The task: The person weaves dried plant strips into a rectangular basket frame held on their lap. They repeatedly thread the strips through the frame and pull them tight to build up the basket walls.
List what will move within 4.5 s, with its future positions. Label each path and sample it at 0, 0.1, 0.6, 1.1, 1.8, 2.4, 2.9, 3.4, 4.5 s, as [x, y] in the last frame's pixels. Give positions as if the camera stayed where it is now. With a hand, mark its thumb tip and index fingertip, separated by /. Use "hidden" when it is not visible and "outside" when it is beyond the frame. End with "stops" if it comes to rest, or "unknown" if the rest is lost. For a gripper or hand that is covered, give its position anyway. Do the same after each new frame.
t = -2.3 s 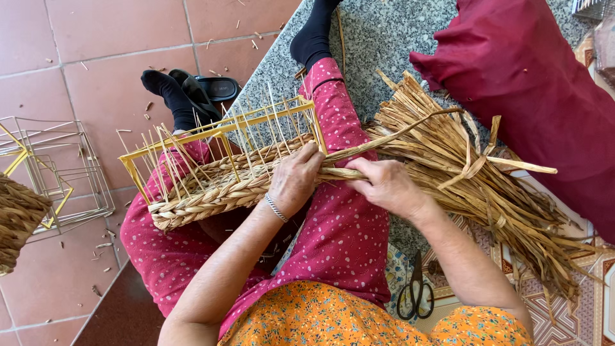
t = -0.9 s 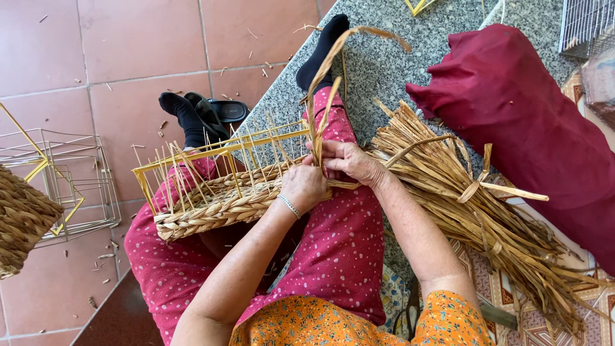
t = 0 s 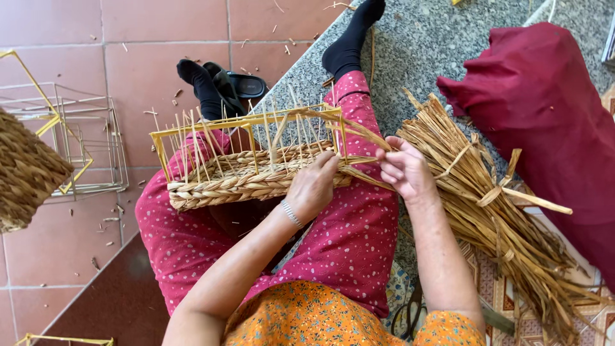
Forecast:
woven basket with yellow wire frame: [252, 161] [246, 165] [253, 152] [218, 148] [268, 156] [265, 154] [255, 155] [243, 159] [252, 154]
dried plant strip: [365, 133] [357, 137] [431, 155] [446, 159] [367, 240] [285, 183] [264, 186] [330, 183] [268, 190]
left hand: [325, 173]/[335, 159] [326, 168]/[332, 162] [341, 158]/[339, 156] [315, 137]/[306, 149] [217, 182]/[217, 179] [219, 180]/[220, 169] [212, 185]/[194, 159] [237, 202]/[231, 191] [233, 186]/[219, 157]
right hand: [390, 154]/[387, 138] [384, 161]/[376, 148] [426, 153]/[417, 155] [401, 155]/[394, 154] [317, 205]/[323, 192] [240, 261]/[247, 235] [275, 184]/[287, 180] [244, 183]/[256, 182] [241, 227]/[246, 202]

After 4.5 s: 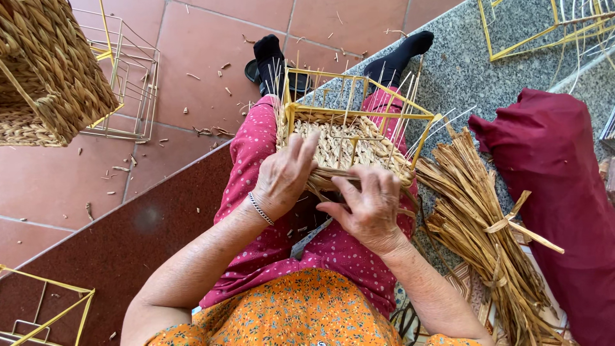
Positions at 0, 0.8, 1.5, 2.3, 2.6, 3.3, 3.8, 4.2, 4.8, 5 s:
dried plant strip: [356, 175] [360, 181] [414, 175] [339, 188] [348, 185] [370, 177] [351, 173] [365, 176] [376, 162] [360, 113]
left hand: [308, 165]/[314, 134] [304, 176]/[329, 161] [327, 187]/[321, 172] [323, 166]/[319, 158] [325, 168]/[321, 132] [345, 187]/[335, 178] [330, 174]/[329, 166] [333, 164]/[332, 132] [341, 175]/[343, 166] [337, 169]/[333, 156]
right hand: [326, 202]/[342, 180] [329, 198]/[327, 184] [329, 174]/[339, 171] [340, 181]/[351, 183] [350, 201]/[365, 193] [379, 171]/[383, 171] [353, 170]/[374, 173] [365, 189]/[381, 178] [395, 163]/[396, 160] [357, 174]/[358, 166]

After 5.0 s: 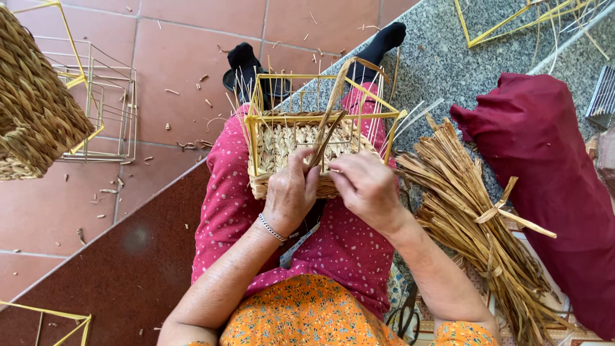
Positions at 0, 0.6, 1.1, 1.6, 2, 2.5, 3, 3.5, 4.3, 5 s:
dried plant strip: [329, 111] [311, 109] [290, 154] [301, 157] [324, 166] [414, 195] [355, 211] [365, 175] [369, 190] [387, 186]
left hand: [315, 169]/[309, 156] [337, 181]/[318, 184] [262, 177]/[245, 168] [252, 156]/[245, 165] [254, 157]/[246, 165] [280, 166]/[269, 152] [346, 172]/[337, 167] [340, 199]/[333, 187] [341, 175]/[342, 169] [341, 181]/[343, 171]
right hand: [332, 172]/[331, 165] [328, 168]/[318, 157] [352, 164]/[337, 149] [348, 175]/[342, 179] [349, 201]/[347, 204] [441, 198]/[428, 187] [371, 234]/[376, 232] [374, 162]/[380, 158] [393, 184]/[400, 191] [432, 157]/[435, 158]

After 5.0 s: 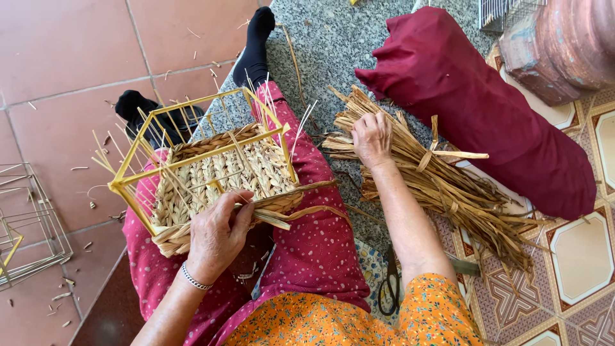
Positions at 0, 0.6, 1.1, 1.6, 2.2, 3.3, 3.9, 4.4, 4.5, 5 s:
dried plant strip: [298, 190] [285, 196] hidden hidden hidden hidden hidden hidden hidden hidden
dried plant strip: [384, 144] [362, 134] [332, 199] [335, 198] [325, 190] [318, 193] [332, 195] [390, 197] [377, 175] [351, 158]
left hand: [251, 206]/[248, 196] [245, 210]/[240, 199] [245, 232]/[246, 225] [250, 197]/[243, 198] [255, 198]/[258, 188] [264, 211]/[256, 207] [258, 188]/[256, 163] [283, 181]/[281, 179] [274, 187]/[282, 179] [289, 198]/[272, 199]
right hand: [353, 128]/[356, 128] [333, 115]/[337, 113] [259, 210]/[264, 203] [270, 209]/[269, 201] [279, 219]/[281, 214] [270, 198]/[271, 189] [300, 206]/[308, 197] [316, 204]/[322, 193] [308, 187]/[318, 179] [295, 182]/[298, 178]

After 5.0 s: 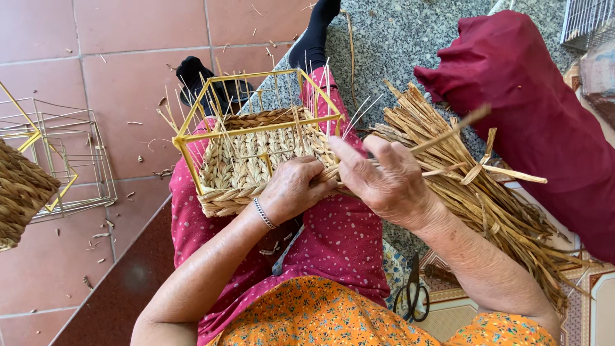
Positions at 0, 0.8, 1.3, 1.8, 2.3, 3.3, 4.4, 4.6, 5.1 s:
dried plant strip: [408, 154] [377, 182] [369, 191] [373, 186] [363, 174] [350, 91] [373, 173] [374, 186] [392, 147]
left hand: [333, 184]/[316, 182] [323, 182]/[317, 178] [314, 191]/[330, 151] [316, 177]/[314, 173] [323, 170]/[303, 126] [326, 161]/[323, 154] [334, 187]/[339, 165] [351, 194]/[351, 184] [329, 195]/[335, 192]
right hand: [347, 167]/[351, 163] [354, 166]/[356, 173] [356, 154]/[355, 150] [332, 174]/[350, 169] [348, 196]/[358, 178] [343, 146]/[337, 135] [396, 180]/[384, 180] [369, 224]/[367, 209] [354, 157]/[352, 162]

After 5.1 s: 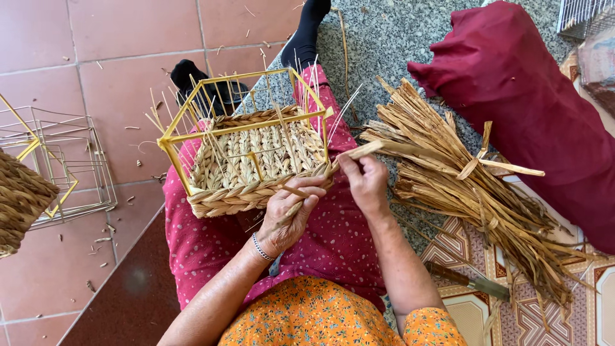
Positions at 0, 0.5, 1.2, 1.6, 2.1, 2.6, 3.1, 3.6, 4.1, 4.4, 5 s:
dried plant strip: [380, 146] [352, 85] [311, 225] [317, 234] [305, 229] [276, 252] [268, 269] [290, 268] [292, 267] [275, 274] [223, 158]
left hand: [316, 195]/[322, 192] [317, 221]/[333, 202] [316, 156]/[302, 123] [307, 181]/[319, 174] [268, 202]/[272, 202] [279, 257]/[288, 239] [311, 175]/[302, 174] [267, 189]/[284, 160] [276, 206]/[281, 190] [294, 221]/[307, 195] [295, 164]/[289, 160]
right hand: [342, 157]/[341, 162] [325, 151]/[330, 142] [324, 156]/[320, 149] [320, 148]/[322, 140] [331, 180]/[319, 170] [317, 163]/[319, 159] [323, 171]/[319, 165] [308, 181]/[299, 172] [310, 165]/[314, 166] [309, 168]/[301, 166] [308, 179]/[299, 170]

